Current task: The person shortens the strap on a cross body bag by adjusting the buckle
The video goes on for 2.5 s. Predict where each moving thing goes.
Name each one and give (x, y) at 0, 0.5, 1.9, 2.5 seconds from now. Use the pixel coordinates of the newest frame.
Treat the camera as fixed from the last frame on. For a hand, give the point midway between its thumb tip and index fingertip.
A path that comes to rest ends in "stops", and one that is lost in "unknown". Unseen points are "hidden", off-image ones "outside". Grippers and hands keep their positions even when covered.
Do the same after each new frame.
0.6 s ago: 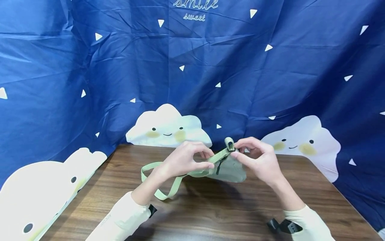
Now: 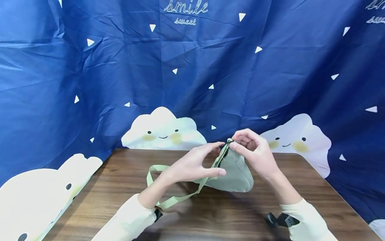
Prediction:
pale green crossbody bag: (233, 175) (254, 184) (260, 165) (238, 165)
left hand: (226, 157) (196, 125) (181, 155) (154, 133)
right hand: (237, 141) (254, 116) (276, 87) (266, 107)

